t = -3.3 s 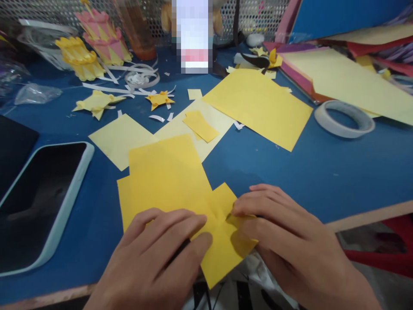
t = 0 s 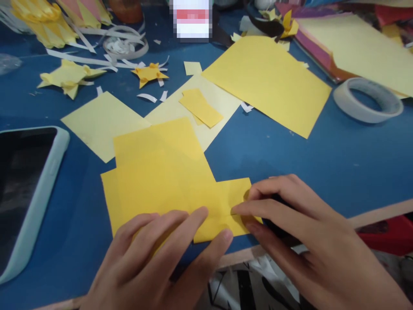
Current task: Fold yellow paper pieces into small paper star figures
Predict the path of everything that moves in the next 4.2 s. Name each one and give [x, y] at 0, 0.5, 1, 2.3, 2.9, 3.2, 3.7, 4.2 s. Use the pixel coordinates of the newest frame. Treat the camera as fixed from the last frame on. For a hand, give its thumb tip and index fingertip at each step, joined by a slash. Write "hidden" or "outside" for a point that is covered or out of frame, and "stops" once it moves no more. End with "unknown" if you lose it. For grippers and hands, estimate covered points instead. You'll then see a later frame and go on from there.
small yellow origami paper: [223, 210] [223, 210] [222, 211] [224, 210] [225, 212] [226, 218] [240, 223] [236, 236]
left hand: [196, 253]/[227, 239] [187, 247]/[220, 236] [189, 250]/[213, 237] [200, 270]/[215, 247] [191, 256]/[201, 248] [247, 252]/[232, 246] [228, 249]/[248, 244] [200, 245]/[223, 229]
right hand: [248, 218]/[240, 225] [236, 208]/[240, 226] [236, 207]/[239, 223] [247, 220]/[235, 226] [259, 208]/[233, 198] [261, 208]/[247, 223] [277, 242]/[257, 236] [281, 253]/[258, 261]

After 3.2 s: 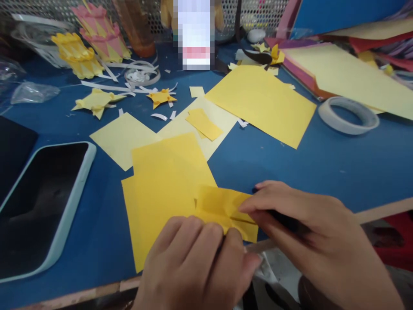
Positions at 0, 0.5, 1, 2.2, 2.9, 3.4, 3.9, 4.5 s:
small yellow origami paper: [226, 217] [237, 219] [235, 231] [222, 220] [222, 219] [225, 219] stops
left hand: [245, 245]/[232, 243] [228, 242]/[244, 236] [205, 240]/[224, 226] [221, 239]/[227, 233] [223, 247]/[233, 234] [229, 256]/[235, 237] [215, 270]/[237, 238] [177, 266]/[209, 246]
right hand: [255, 207]/[243, 218] [269, 235]/[251, 229] [269, 239]/[252, 250] [241, 210]/[239, 223] [239, 208]/[239, 222] [244, 213]/[239, 214] [244, 214]/[236, 220] [242, 213]/[235, 220]

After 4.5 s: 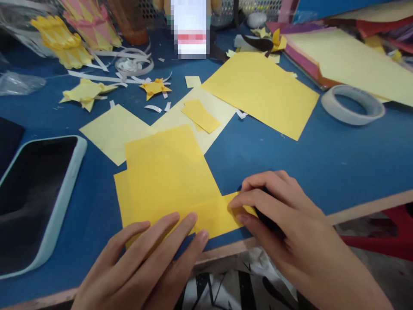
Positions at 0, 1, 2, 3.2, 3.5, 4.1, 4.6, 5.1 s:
small yellow origami paper: [223, 215] [225, 219] [226, 214] [222, 203] stops
left hand: [173, 262]/[206, 241] [238, 270]/[248, 248] [215, 243]/[225, 231] [212, 233]/[227, 225] [206, 233]/[224, 224] [222, 243]/[228, 228] [233, 246]/[240, 228] [217, 258]/[235, 231]
right hand: [240, 207]/[233, 214] [256, 220]/[247, 235] [254, 224]/[243, 233] [240, 203]/[237, 218] [245, 203]/[242, 220] [239, 203]/[233, 210] [244, 199]/[234, 213] [242, 199]/[233, 212]

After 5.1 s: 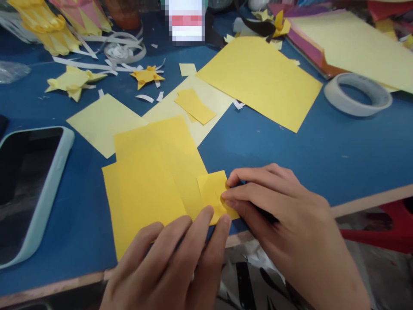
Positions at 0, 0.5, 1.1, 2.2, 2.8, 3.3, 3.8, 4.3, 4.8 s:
small yellow origami paper: [216, 198] [217, 198] [217, 198] [226, 209] [216, 217] [212, 209] [210, 202] stops
left hand: [209, 252]/[228, 226] [189, 252]/[211, 229] [206, 241]/[211, 232] [222, 246]/[237, 231] [195, 222]/[211, 208] [199, 229]/[208, 212] [196, 221]/[204, 218] [199, 225]/[212, 209] [204, 220]/[207, 216]
right hand: [236, 193]/[227, 206] [237, 192]/[228, 209] [226, 195]/[204, 188] [251, 194]/[234, 207] [238, 232]/[227, 245] [236, 213]/[225, 221] [227, 203]/[232, 221] [225, 192]/[223, 205] [235, 198]/[232, 216]

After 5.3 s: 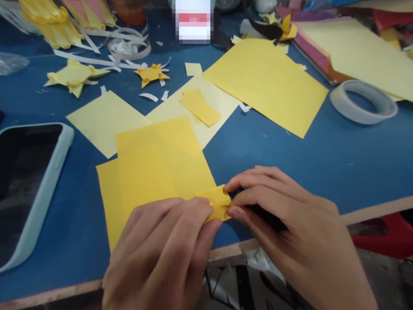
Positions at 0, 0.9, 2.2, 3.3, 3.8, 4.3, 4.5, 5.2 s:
small yellow origami paper: [214, 204] [214, 204] [214, 205] [216, 206] [216, 207] [218, 210] [219, 214] [221, 238]
left hand: [204, 217]/[210, 212] [203, 231]/[218, 219] [217, 238]/[234, 224] [170, 248]/[208, 230] [166, 242]/[205, 220] [196, 236]/[216, 217] [193, 231]/[221, 209] [202, 227]/[218, 211]
right hand: [235, 200]/[234, 213] [231, 198]/[229, 213] [235, 191]/[227, 206] [232, 190]/[224, 206] [232, 195]/[225, 208] [233, 209]/[223, 211] [248, 212]/[234, 230] [243, 237]/[226, 241]

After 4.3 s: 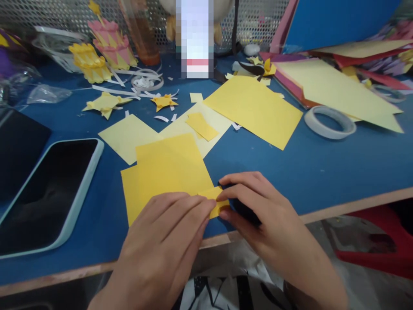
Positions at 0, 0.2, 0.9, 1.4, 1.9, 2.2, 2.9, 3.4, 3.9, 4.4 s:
small yellow origami paper: [214, 203] [215, 206] [217, 224] [218, 215] [220, 211] [221, 208] [220, 205] [220, 203] [221, 203] [223, 201]
left hand: [198, 220]/[213, 208] [195, 218]/[216, 201] [202, 213]/[214, 204] [194, 210]/[201, 204] [192, 230]/[214, 212] [198, 229]/[212, 211] [207, 218]/[211, 210] [213, 202]/[213, 209] [207, 208]/[218, 200] [210, 206]/[216, 207]
right hand: [226, 203]/[218, 205] [237, 204]/[227, 219] [234, 224]/[220, 226] [236, 223]/[232, 233] [233, 220]/[231, 229] [231, 205]/[231, 218] [231, 199]/[230, 214] [230, 193]/[233, 209] [231, 190]/[233, 201] [227, 203]/[218, 188]

